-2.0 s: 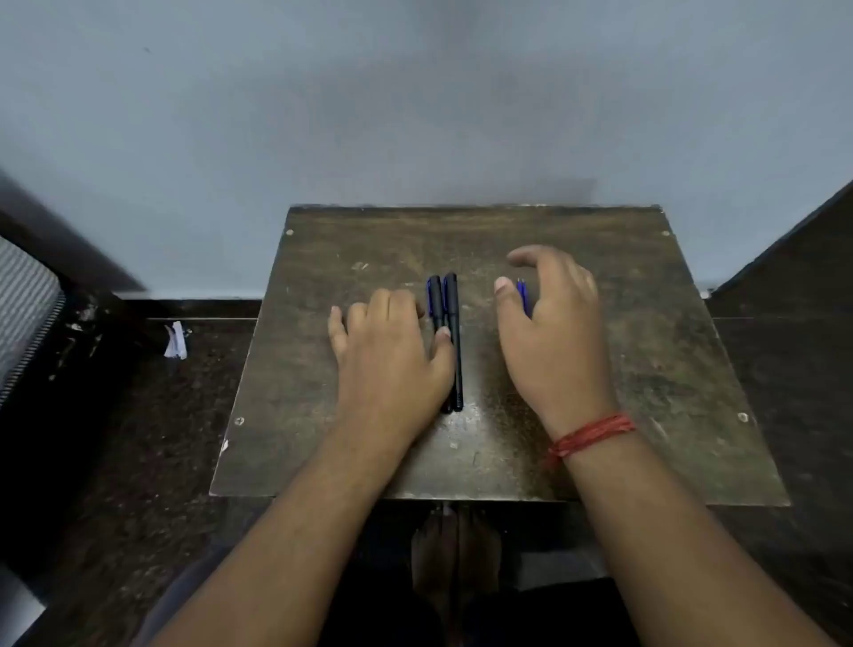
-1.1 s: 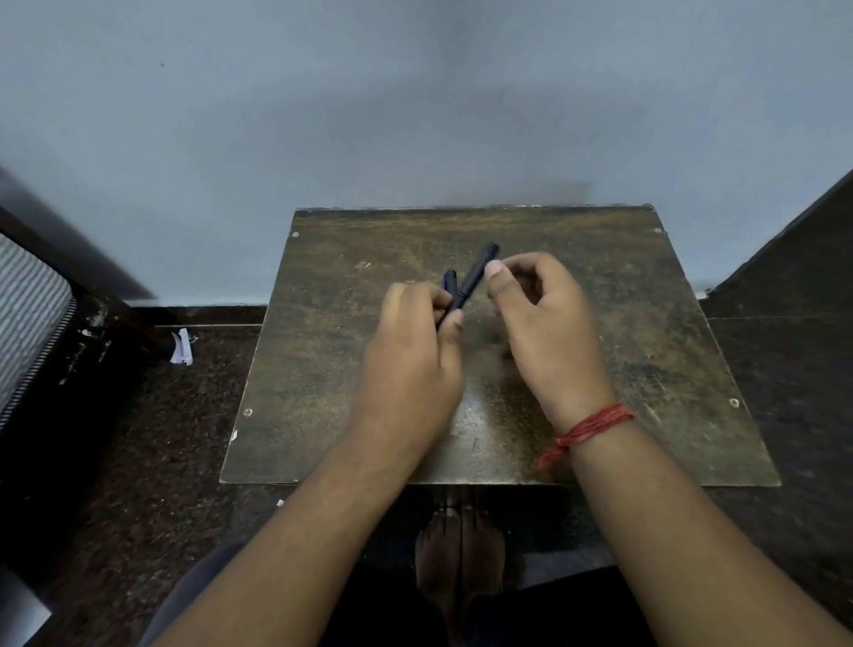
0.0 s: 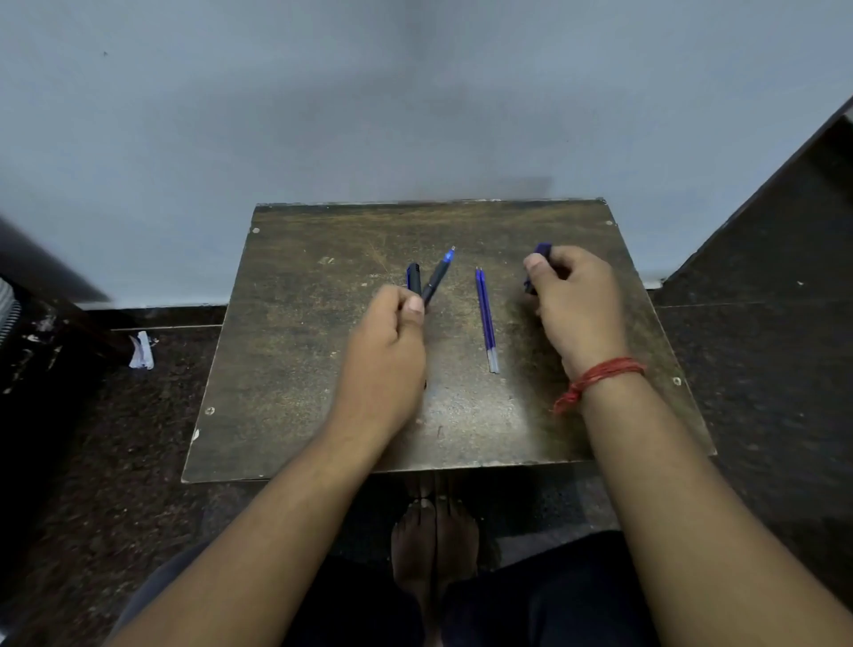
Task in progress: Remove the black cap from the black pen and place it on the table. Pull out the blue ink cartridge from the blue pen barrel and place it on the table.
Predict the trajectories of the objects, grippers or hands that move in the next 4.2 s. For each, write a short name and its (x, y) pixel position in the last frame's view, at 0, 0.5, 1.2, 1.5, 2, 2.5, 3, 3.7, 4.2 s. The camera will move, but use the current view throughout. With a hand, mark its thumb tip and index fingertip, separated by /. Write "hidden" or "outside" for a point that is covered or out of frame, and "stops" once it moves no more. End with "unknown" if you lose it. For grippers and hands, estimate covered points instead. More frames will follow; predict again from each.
black pen cap with blue clip: (538, 260) (509, 300) hidden hidden hidden hidden hidden hidden hidden
right hand: (528, 259)/(519, 276) (514, 266)/(529, 278) (442, 269)/(451, 286) (446, 270)/(448, 280) (447, 273)/(454, 266) (450, 268)/(458, 276) (447, 270)/(454, 277) (453, 277)/(440, 275) (453, 276)/(447, 271)

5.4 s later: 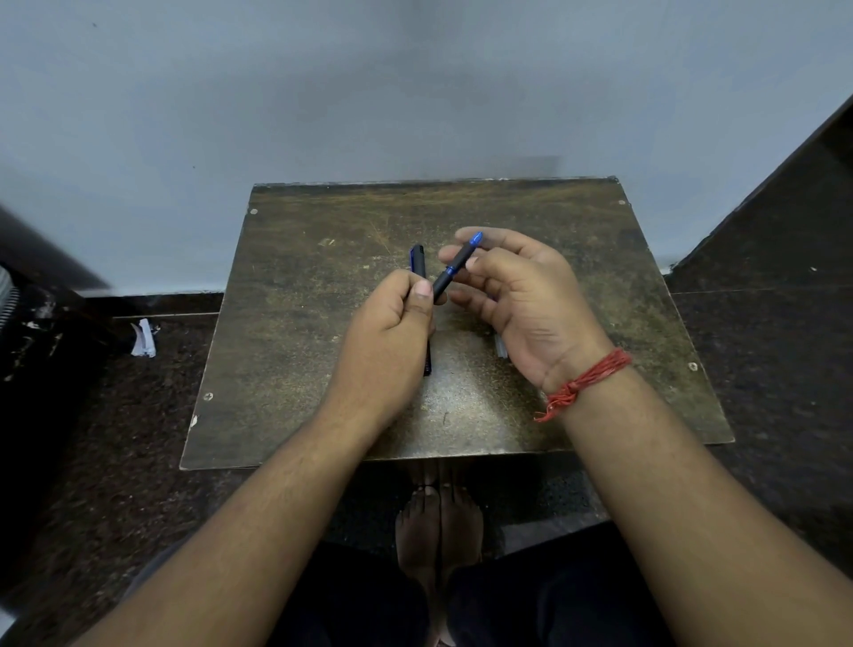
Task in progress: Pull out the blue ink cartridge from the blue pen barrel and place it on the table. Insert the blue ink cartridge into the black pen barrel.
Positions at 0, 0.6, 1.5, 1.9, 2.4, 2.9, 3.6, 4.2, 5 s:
black pen grip with blue tip: (464, 255) (463, 255) (537, 219) (551, 224) (539, 273) (540, 276) (542, 282) (542, 282) hidden
blue ink cartridge: hidden hidden (481, 261) (462, 245) (462, 242) (462, 244) (520, 235) (571, 254) (564, 253)
right hand: (466, 265)/(458, 240) (471, 253)/(465, 238) (539, 213)/(535, 206) (550, 229)/(546, 229) (540, 268)/(546, 268) (499, 234)/(492, 250) (540, 215)/(541, 224) (577, 258)/(572, 258) (510, 270)/(516, 274)

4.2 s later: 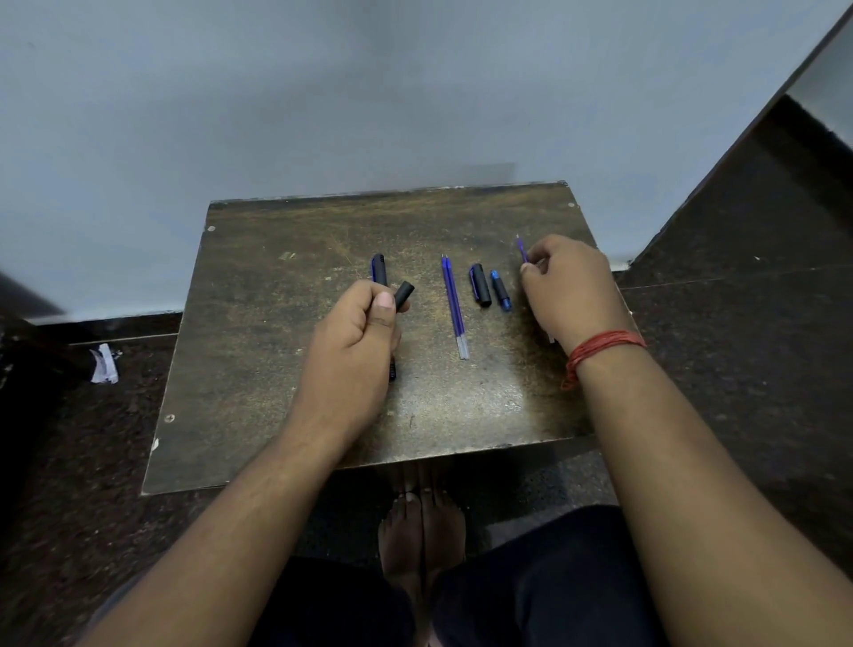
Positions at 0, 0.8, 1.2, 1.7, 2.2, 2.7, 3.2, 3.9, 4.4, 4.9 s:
blue ink cartridge: (457, 307) (457, 307) (457, 305) (448, 293) (427, 269) (459, 248) (455, 244) (424, 262) (416, 273) (417, 266)
right hand: (531, 260)/(527, 260) (468, 274)/(474, 278) (464, 292)/(463, 293) (467, 298)/(476, 310) (432, 281)/(445, 290) (458, 244)/(465, 239) (450, 243)/(458, 237) (442, 236)/(440, 245) (427, 247)/(422, 260) (508, 223)/(504, 233)

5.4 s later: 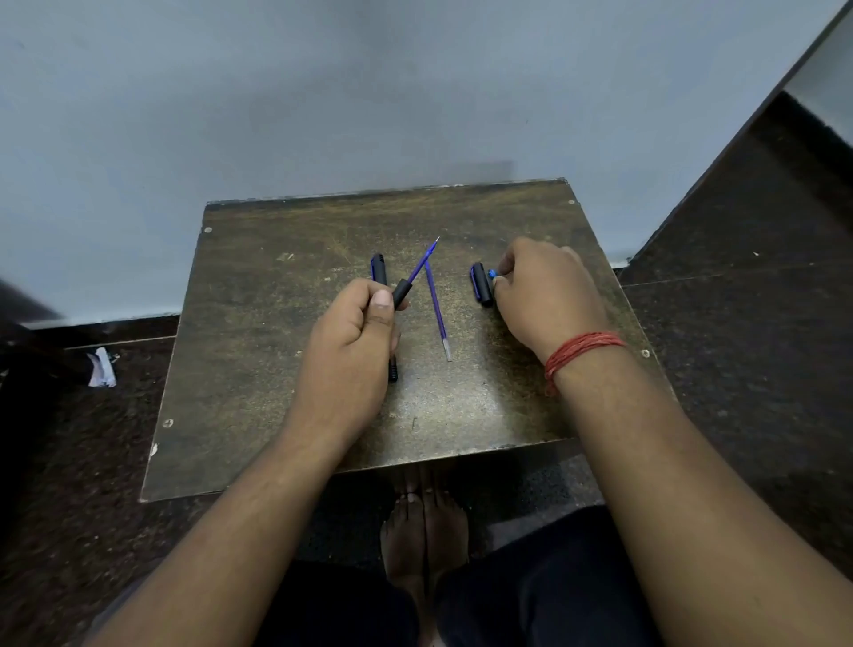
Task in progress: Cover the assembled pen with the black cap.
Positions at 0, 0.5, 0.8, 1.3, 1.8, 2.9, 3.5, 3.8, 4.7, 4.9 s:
black pen grip with blue tip: (494, 277) (458, 237) (476, 226) (454, 233) (421, 266) (425, 268) (420, 265) (420, 265) (426, 270) (420, 267)
left hand: (383, 290)/(398, 317) (384, 291)/(398, 316) (388, 292)/(400, 318) (387, 292)/(406, 316) (383, 292)/(398, 319) (394, 292)/(404, 316) (387, 290)/(400, 315) (387, 290)/(400, 313) (403, 295)/(410, 311) (396, 293)/(406, 305)
right hand: (506, 269)/(505, 269) (465, 227)/(461, 229) (483, 218)/(481, 220) (467, 228)/(460, 224) (429, 262)/(420, 262) (430, 260)/(421, 250) (424, 270)/(416, 260) (421, 261)/(420, 258) (422, 257)/(435, 265) (425, 258)/(407, 257)

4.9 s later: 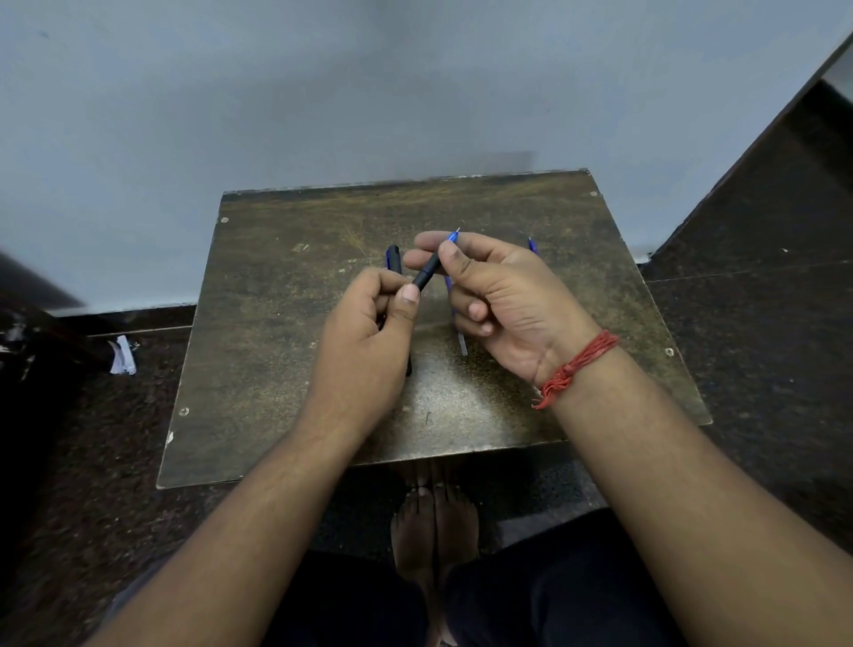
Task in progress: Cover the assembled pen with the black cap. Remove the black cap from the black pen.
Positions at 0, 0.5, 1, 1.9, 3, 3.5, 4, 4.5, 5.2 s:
black pen barrel: (417, 283) (420, 282) (412, 284) (399, 278) (418, 287) (399, 278) (463, 278) hidden hidden
black pen cap with blue clip: hidden hidden hidden (482, 272) (444, 249) (425, 236) (493, 190) (491, 248) hidden
black pen grip with blue tip: (437, 259) (441, 256) (436, 255) (418, 250) hidden hidden hidden hidden hidden
black pen with blue tip: hidden hidden hidden (404, 330) (404, 330) (404, 330) (404, 330) (404, 330) (398, 311)
left hand: (412, 285)/(421, 298) (417, 291)/(420, 299) (409, 295)/(407, 300) (396, 283)/(403, 297) (413, 294)/(417, 304) (397, 291)/(402, 295) (424, 288)/(413, 279) (378, 281)/(376, 279) (412, 310)/(389, 315)
right hand: (442, 250)/(424, 249) (437, 250)/(436, 258) (432, 246)/(423, 259) (485, 274)/(490, 267) (448, 246)/(460, 236) (409, 259)/(428, 224) (473, 213)/(472, 234) (486, 257)/(505, 251) (464, 242)/(468, 238)

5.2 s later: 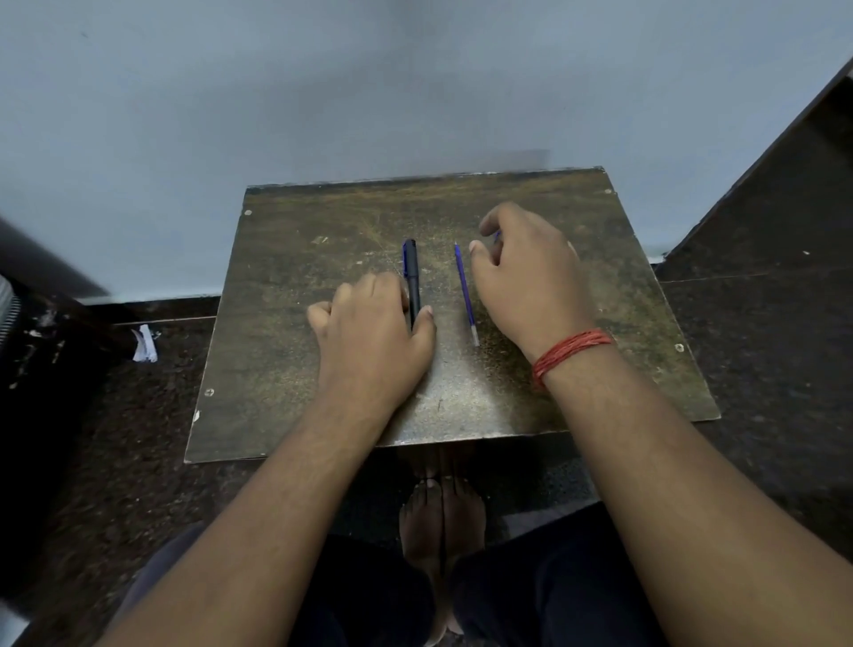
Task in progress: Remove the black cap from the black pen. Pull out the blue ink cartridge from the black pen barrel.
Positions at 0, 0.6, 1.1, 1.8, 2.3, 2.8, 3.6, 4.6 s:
black pen with blue tip: (414, 300) (439, 289) (425, 278) (439, 287) (402, 264) (404, 264) (438, 276) (434, 271)
black pen cap with blue clip: (409, 259) (459, 238) (449, 243) (584, 209) (500, 244) (498, 242) hidden hidden
left hand: (426, 301)/(404, 306) (440, 296)/(424, 304) (424, 280)/(433, 295) (426, 284)/(447, 309) (389, 262)/(417, 279) (395, 263)/(421, 281) (423, 270)/(445, 304) (419, 265)/(451, 301)
right hand: (478, 236)/(482, 232) (466, 222)/(468, 238) (437, 249)/(435, 253) (582, 208)/(570, 207) (491, 247)/(510, 229) (483, 248)/(501, 247) (445, 239)/(446, 244) (455, 246)/(437, 232)

